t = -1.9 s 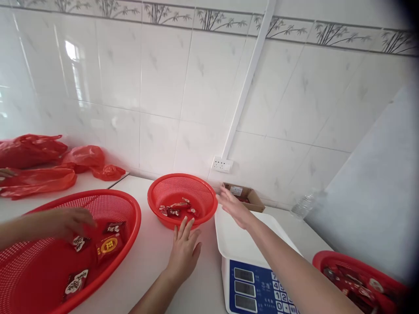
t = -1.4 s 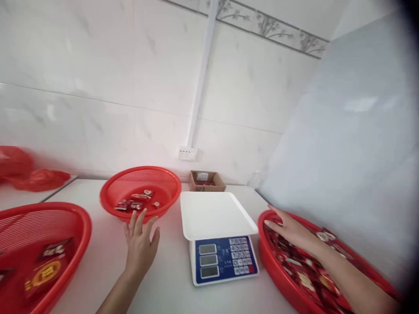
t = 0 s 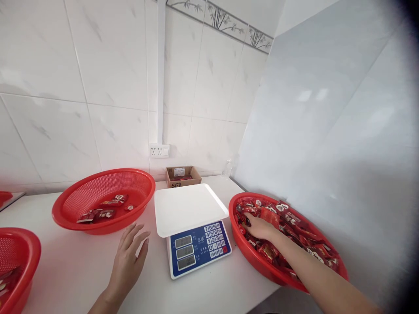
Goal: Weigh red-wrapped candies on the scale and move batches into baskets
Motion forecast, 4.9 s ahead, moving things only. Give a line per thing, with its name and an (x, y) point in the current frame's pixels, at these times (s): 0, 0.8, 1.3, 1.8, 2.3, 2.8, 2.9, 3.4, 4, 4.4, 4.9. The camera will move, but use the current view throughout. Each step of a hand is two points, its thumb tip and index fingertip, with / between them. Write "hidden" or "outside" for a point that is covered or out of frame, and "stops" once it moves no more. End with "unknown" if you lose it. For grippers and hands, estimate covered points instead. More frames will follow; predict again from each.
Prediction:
small red and yellow candy: hidden (221, 197) (181, 199) stops
red packet with gold print: hidden hidden hidden (267, 217) (216, 200) (191, 219) (189, 217) stops
right hand: (243, 224)/(243, 214) (217, 202)/(217, 197) (211, 196)/(208, 188) (267, 221)/(263, 211) (219, 201)/(214, 194) (194, 224)/(186, 213) (190, 222)/(185, 213) (249, 217)/(249, 205) (267, 253)/(250, 227) (260, 231)/(253, 227) (265, 209)/(265, 209)

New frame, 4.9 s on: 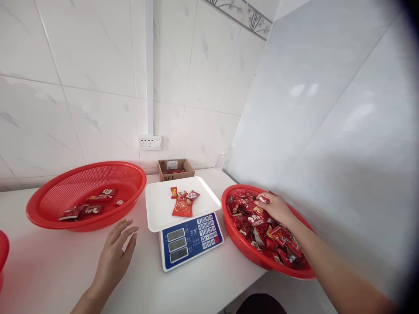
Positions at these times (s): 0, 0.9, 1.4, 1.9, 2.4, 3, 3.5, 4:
dark red packet with black and white label: hidden hidden hidden hidden (209, 202) (201, 205) stops
right hand: (257, 201)/(256, 201) (256, 196)/(257, 196) (272, 210)/(272, 208) (273, 214)/(279, 215) (206, 193)/(212, 197) (190, 186)/(189, 187) (205, 201)/(204, 192) unknown

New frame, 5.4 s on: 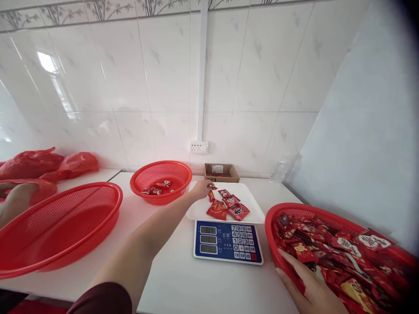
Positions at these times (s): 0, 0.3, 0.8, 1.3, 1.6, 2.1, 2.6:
red candy with white label: (225, 194) (225, 194) (228, 192) (231, 190) (232, 188) (232, 185) (232, 183)
left hand: (216, 190)/(215, 187) (214, 189)/(213, 186) (224, 198)/(227, 194) (230, 194)/(231, 186) (222, 186)/(227, 184) (232, 198)/(231, 193) (234, 191)/(232, 185)

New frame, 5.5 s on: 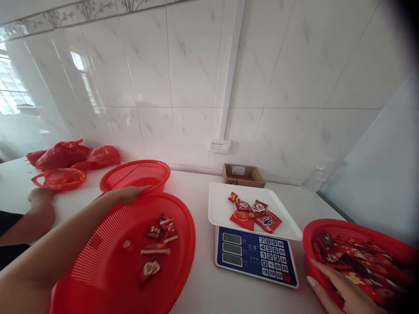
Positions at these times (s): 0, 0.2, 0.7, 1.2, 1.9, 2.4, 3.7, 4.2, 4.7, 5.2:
large red plastic basket: (128, 257) (113, 244) (70, 208) stops
dark red packet with black and white label: (268, 222) (268, 222) (268, 222) (268, 222) (268, 222) (268, 222) hidden (252, 206) (239, 206) (234, 204)

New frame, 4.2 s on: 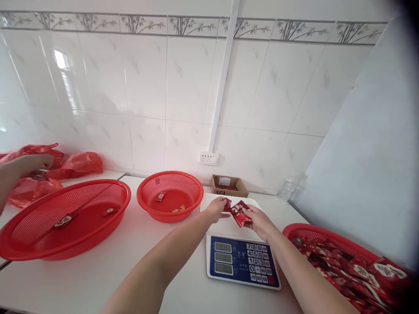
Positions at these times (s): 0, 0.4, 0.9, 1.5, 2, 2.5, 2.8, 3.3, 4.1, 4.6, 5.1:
dark red packet with black and white label: (241, 215) (231, 215) (227, 213) hidden hidden hidden hidden hidden hidden hidden hidden
red KitKat packet: hidden hidden hidden hidden hidden (345, 246) (270, 218) (238, 221) stops
red candy packet with pale lettering: hidden hidden hidden hidden hidden hidden (278, 202) (247, 203) (254, 214) stops
dark red candy with white label: hidden hidden hidden hidden hidden (346, 232) (273, 200) (249, 208) (291, 221) hidden hidden
left hand: (234, 203)/(233, 204) (246, 220)/(238, 213) (237, 219)/(231, 213) (188, 200)/(187, 190) (227, 250)/(230, 242) (219, 244)/(223, 240) (233, 233)/(236, 225) (223, 230)/(226, 216) (228, 237)/(232, 227) (221, 247)/(224, 238) (212, 249)/(216, 240)
right hand: (242, 208)/(239, 208) (236, 205)/(235, 205) (230, 202)/(231, 198) (311, 238)/(306, 226) (330, 287)/(311, 269) (337, 235)/(334, 236) (266, 206)/(263, 205) (242, 210)/(241, 210) (285, 223)/(284, 223) (304, 258)/(299, 247) (323, 253)/(313, 245)

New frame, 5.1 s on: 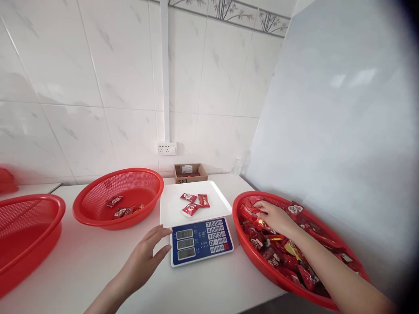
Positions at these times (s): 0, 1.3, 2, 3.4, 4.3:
red and yellow candy packets: (251, 213) (202, 207) stops
left hand: (167, 245)/(172, 233) (164, 253)/(170, 240) (171, 255)/(176, 242) (176, 260)/(183, 247) (174, 263)/(182, 249)
right hand: (259, 213)/(253, 208) (259, 206)/(254, 202) (259, 219)/(255, 202) (254, 219)/(258, 207) (270, 215)/(266, 205)

